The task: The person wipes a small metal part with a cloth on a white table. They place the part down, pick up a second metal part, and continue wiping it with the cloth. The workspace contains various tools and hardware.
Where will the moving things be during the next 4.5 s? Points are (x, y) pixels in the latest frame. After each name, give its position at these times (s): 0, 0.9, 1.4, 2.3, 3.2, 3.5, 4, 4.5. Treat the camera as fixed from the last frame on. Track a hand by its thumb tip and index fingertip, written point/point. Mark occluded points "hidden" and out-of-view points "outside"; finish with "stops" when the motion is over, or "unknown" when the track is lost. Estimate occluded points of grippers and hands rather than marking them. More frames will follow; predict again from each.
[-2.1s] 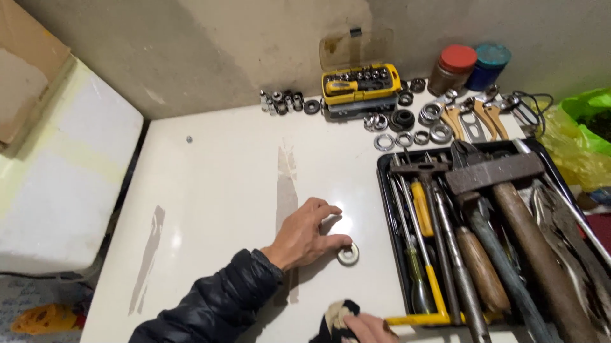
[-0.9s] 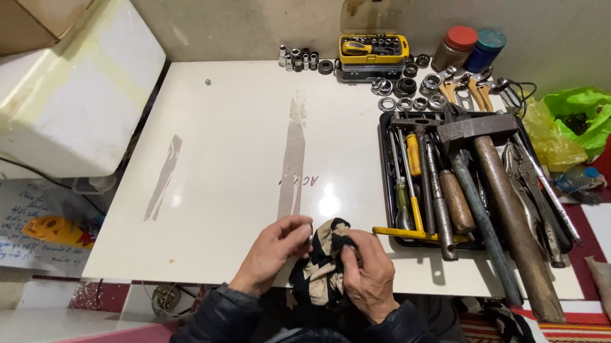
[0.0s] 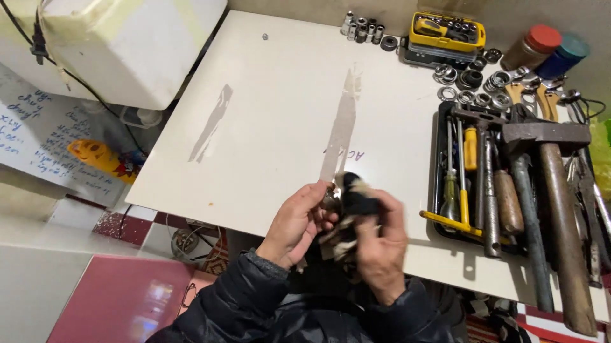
small round metal bearing: (332, 195) hidden hidden hidden (357, 205) (358, 207) (358, 209) (359, 211)
black and beige cloth: (347, 219) (351, 220) (354, 225) (358, 229) (367, 229) (362, 232) (367, 227) (365, 236)
left hand: (322, 185)/(334, 188) (340, 198)/(346, 216) (337, 187)/(346, 208) (349, 195)/(352, 210) (351, 200)/(357, 188) (355, 201)/(367, 202) (360, 209)/(366, 199) (361, 211)/(363, 201)
right hand: (360, 212)/(367, 192) (356, 207)/(363, 194) (356, 206)/(363, 192) (357, 215)/(368, 206) (370, 213)/(383, 206) (362, 217)/(376, 212) (371, 212)/(380, 210) (369, 222)/(380, 215)

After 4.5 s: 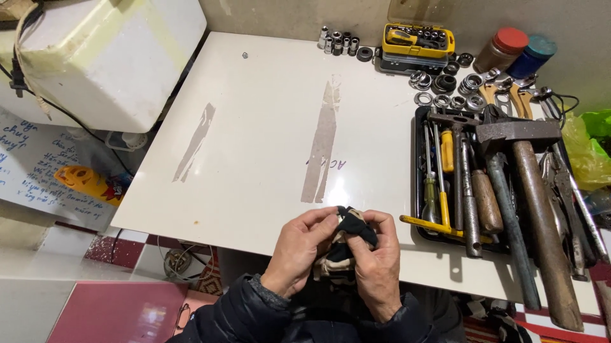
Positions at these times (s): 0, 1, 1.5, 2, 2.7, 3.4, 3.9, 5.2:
right hand: (347, 229)/(358, 221) (355, 225)/(368, 217) (345, 223)/(355, 203) (350, 217)/(360, 206) (353, 218)/(362, 212) (353, 221)/(369, 213) (354, 218)/(365, 211) (350, 223)/(363, 213)

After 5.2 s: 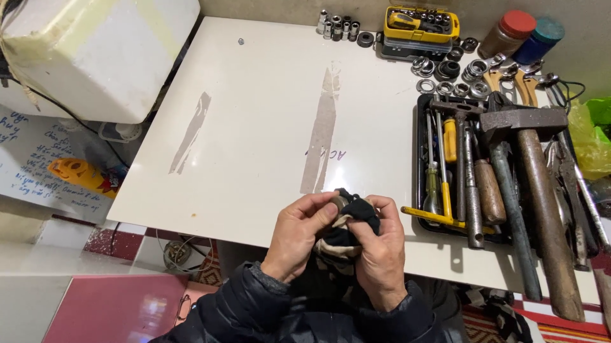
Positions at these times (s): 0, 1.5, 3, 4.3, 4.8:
small round metal bearing: (338, 204) hidden hidden (319, 198) (316, 196)
black and beige cloth: (346, 229) (340, 228) (322, 226) (331, 208) (323, 220)
left hand: (336, 207)/(340, 194) (328, 216)/(340, 197) (317, 193)/(326, 190) (309, 189)/(325, 187) (311, 187)/(325, 186)
right hand: (350, 215)/(363, 205) (337, 216)/(345, 202) (326, 213)/(329, 213) (339, 187)/(342, 180) (330, 202)/(332, 196)

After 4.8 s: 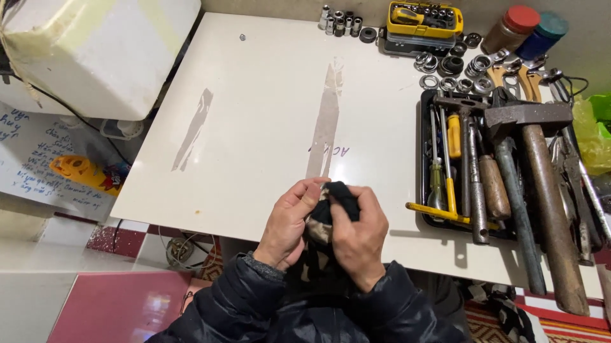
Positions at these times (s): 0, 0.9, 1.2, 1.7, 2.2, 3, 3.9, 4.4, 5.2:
small round metal bearing: (322, 193) hidden hidden (329, 193) (334, 195) (330, 193) (332, 194) (335, 199) (335, 210)
black and beige cloth: (328, 217) (335, 217) (332, 221) (331, 219) (340, 212) (345, 212) (344, 218) (341, 230) (338, 240)
left hand: (317, 184)/(330, 184) (327, 190)/(340, 188) (320, 186)/(333, 182) (315, 181)/(333, 192) (322, 182)/(333, 187) (318, 183)/(330, 179) (330, 196)/(340, 181) (336, 208)/(340, 183) (335, 210)/(338, 200)
right hand: (336, 199)/(338, 193) (343, 206)/(340, 190) (331, 210)/(334, 201) (336, 199)/(340, 174) (356, 197)/(359, 181) (357, 199)/(359, 182) (341, 203)/(353, 191) (347, 211)/(341, 198) (349, 224)/(341, 211)

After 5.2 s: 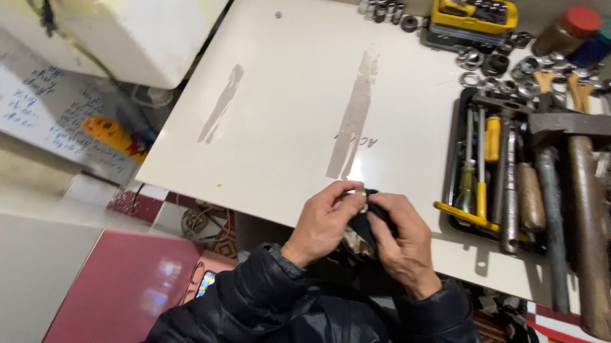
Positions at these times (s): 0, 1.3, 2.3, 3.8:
small round metal bearing: (361, 198) (355, 223) (352, 221) (362, 214)
black and beige cloth: (361, 229) (391, 242) (383, 246) (361, 241)
left hand: (361, 198)/(365, 189) (359, 231)/(356, 208) (355, 229)/(355, 205) (365, 218)/(366, 205)
right hand: (374, 214)/(367, 199) (385, 224)/(388, 212) (385, 229)/(382, 216) (372, 227)/(362, 217)

